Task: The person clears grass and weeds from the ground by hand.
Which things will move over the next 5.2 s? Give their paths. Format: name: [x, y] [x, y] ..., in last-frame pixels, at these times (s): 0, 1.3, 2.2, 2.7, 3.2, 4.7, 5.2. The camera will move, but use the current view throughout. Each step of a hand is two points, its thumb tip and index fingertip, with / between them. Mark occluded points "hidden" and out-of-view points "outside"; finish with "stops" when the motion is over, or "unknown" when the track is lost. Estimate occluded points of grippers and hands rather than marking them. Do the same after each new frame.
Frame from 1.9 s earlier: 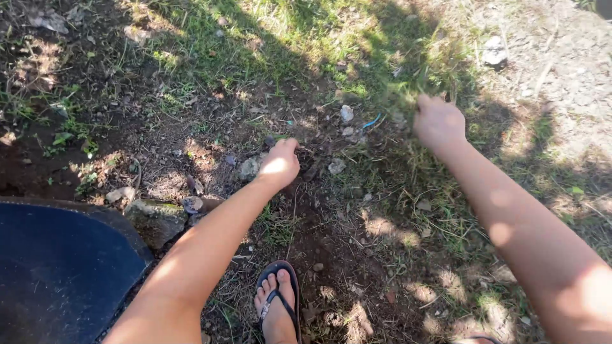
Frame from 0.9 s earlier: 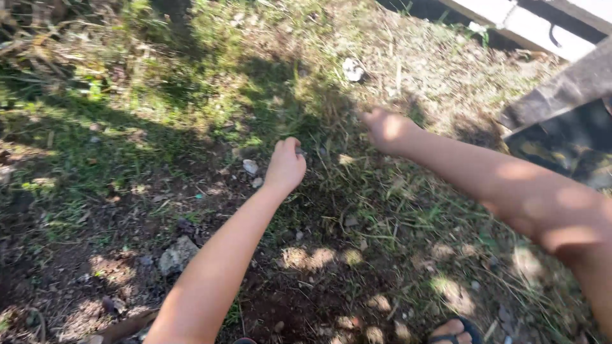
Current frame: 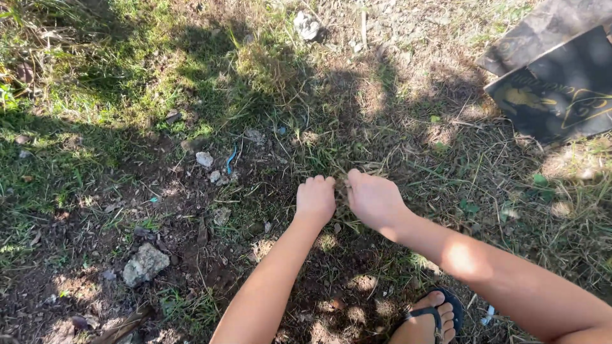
bunch of long grass: [338, 177] [339, 155] [313, 184] [321, 150] [310, 164] [291, 160] [272, 166]
left hand: [326, 193]/[328, 187] [318, 192]/[315, 184] [317, 206]/[317, 207] [303, 170]/[289, 162] [289, 176]/[291, 175] [281, 171]/[275, 169] [241, 220]/[232, 208]
right hand: [354, 186]/[356, 186] [345, 185]/[352, 156] [332, 200]/[320, 187] [325, 175]/[327, 151] [327, 168]/[319, 165] [305, 158]/[307, 153] [285, 181]/[278, 180]

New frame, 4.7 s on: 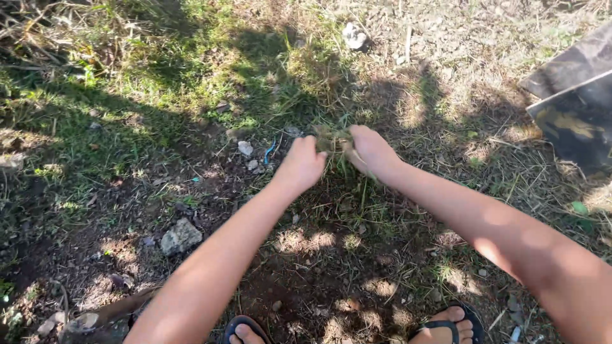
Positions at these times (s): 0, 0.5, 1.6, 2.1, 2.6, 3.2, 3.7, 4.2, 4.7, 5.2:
bunch of long grass: [334, 145] [316, 148] hidden hidden hidden hidden hidden hidden hidden hidden
small weed tuft: hidden hidden [186, 268] [238, 176] [249, 188] [259, 173] hidden hidden hidden hidden
left hand: [324, 154]/[318, 152] [281, 194]/[275, 182] [173, 279]/[175, 270] [189, 207]/[186, 197] [196, 186]/[194, 186] [222, 162]/[222, 165] [207, 138]/[191, 126] [197, 173]/[188, 162] [251, 208]/[247, 198] [265, 216]/[265, 197]
right hand: [347, 145]/[349, 141] [326, 163]/[320, 162] [203, 272]/[200, 269] [242, 172]/[235, 170] [253, 184]/[248, 180] [269, 170]/[266, 165] [304, 116]/[318, 104] [279, 194]/[276, 187] [278, 205]/[270, 200] [277, 212]/[274, 194]

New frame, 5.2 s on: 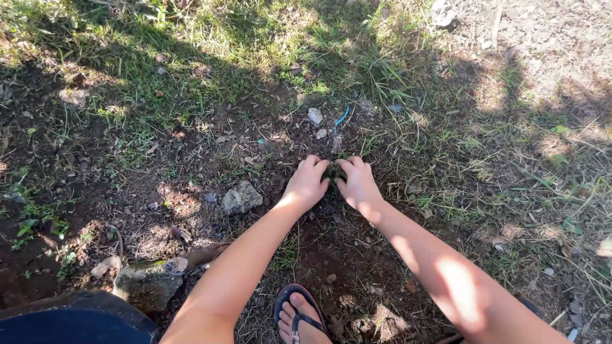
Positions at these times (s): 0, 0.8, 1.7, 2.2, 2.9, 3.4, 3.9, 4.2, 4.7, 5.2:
small green grass tuft: [333, 171] [381, 126] hidden hidden hidden hidden hidden hidden hidden hidden
grass clump with soil and roots: hidden hidden hidden hidden hidden [387, 170] [406, 166] [414, 159] [421, 152] hidden
left hand: [326, 182]/[328, 163] [329, 178]/[334, 156] [331, 169]/[334, 168] [333, 177]/[333, 170] [343, 164]/[340, 161] [353, 176]/[357, 167] [350, 177]/[349, 176] [364, 159]/[359, 161] [415, 151]/[419, 147] [350, 172]/[350, 155]
right hand: [339, 180]/[337, 162] [393, 133]/[385, 126] [388, 161]/[388, 156] [380, 180]/[375, 179] [377, 158]/[371, 155] [382, 199]/[375, 163] [424, 169]/[413, 165] [428, 160]/[423, 153] [425, 139]/[421, 128] [384, 169]/[387, 147]

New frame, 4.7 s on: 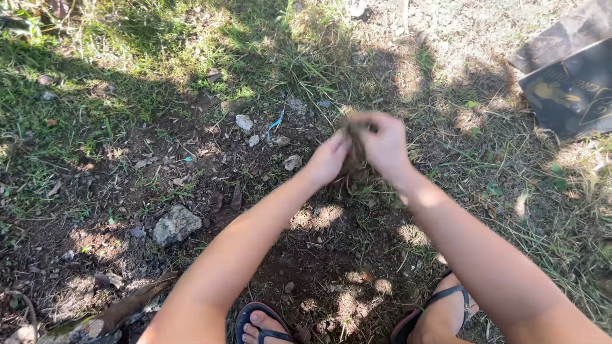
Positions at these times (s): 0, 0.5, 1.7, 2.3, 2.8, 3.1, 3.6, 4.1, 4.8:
left hand: [351, 141]/[354, 135] [293, 172]/[291, 154] [339, 154]/[335, 144] [373, 137]/[370, 122] [385, 132]/[381, 117] [415, 125]/[412, 112] [425, 112]/[423, 107] [408, 71]/[420, 54] [393, 50]/[401, 43]
right hand: [355, 129]/[350, 120] [325, 163]/[324, 141] [375, 139]/[368, 127] [419, 101]/[429, 97] [425, 121]/[425, 117] [479, 92]/[488, 86] [479, 146]/[470, 139] [487, 91]/[479, 80] [423, 91]/[421, 85]

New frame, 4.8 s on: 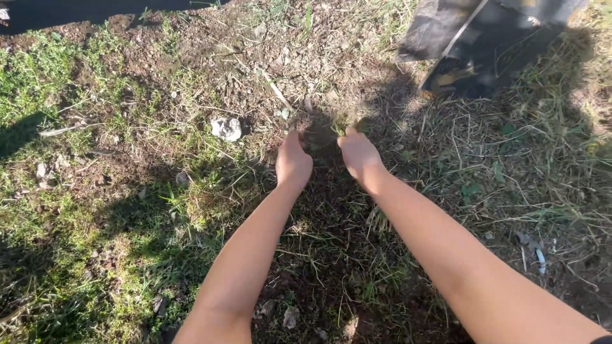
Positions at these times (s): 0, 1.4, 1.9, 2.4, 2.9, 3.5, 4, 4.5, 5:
handful of weeds with soil: [338, 124] [346, 127] [372, 159] [352, 155] [360, 145] [311, 160] [222, 177] hidden hidden
left hand: [299, 155]/[300, 140] [313, 141]/[313, 115] [312, 152]/[312, 133] [337, 160]/[339, 156] [289, 160]/[292, 149] [273, 186]/[276, 171] [162, 177]/[166, 158] [314, 135]/[316, 121] [377, 154]/[375, 137]
right hand: [351, 154]/[345, 148] [337, 155]/[334, 125] [385, 171]/[375, 161] [361, 174]/[351, 167] [361, 150]/[360, 151] [329, 153]/[319, 151] [233, 185]/[231, 167] [327, 158]/[327, 152] [433, 163]/[450, 146]

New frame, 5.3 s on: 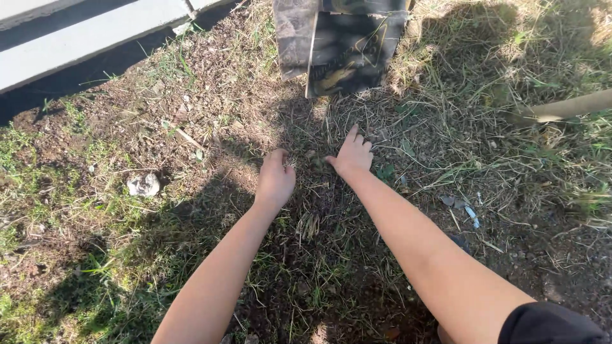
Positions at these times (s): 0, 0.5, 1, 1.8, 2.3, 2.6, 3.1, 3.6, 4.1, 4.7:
bunch of dry grass and debris: hidden hidden hidden hidden hidden hidden [314, 169] [301, 182] [260, 206] [277, 210]
left hand: [288, 166]/[284, 153] [307, 156]/[302, 156] [281, 136]/[284, 153] [332, 195]/[326, 199] [340, 128]/[349, 143] [345, 126]/[345, 139] [306, 157]/[292, 142] [288, 201]/[290, 195] [254, 229]/[246, 205] [274, 236]/[253, 200]
right hand: [332, 156]/[357, 132] [346, 149]/[352, 156] [342, 162]/[334, 166] [353, 149]/[348, 157] [331, 157]/[330, 153] [335, 159]/[343, 149] [332, 154]/[339, 145] [303, 197]/[301, 197] [274, 233]/[263, 186] [292, 214]/[289, 202]

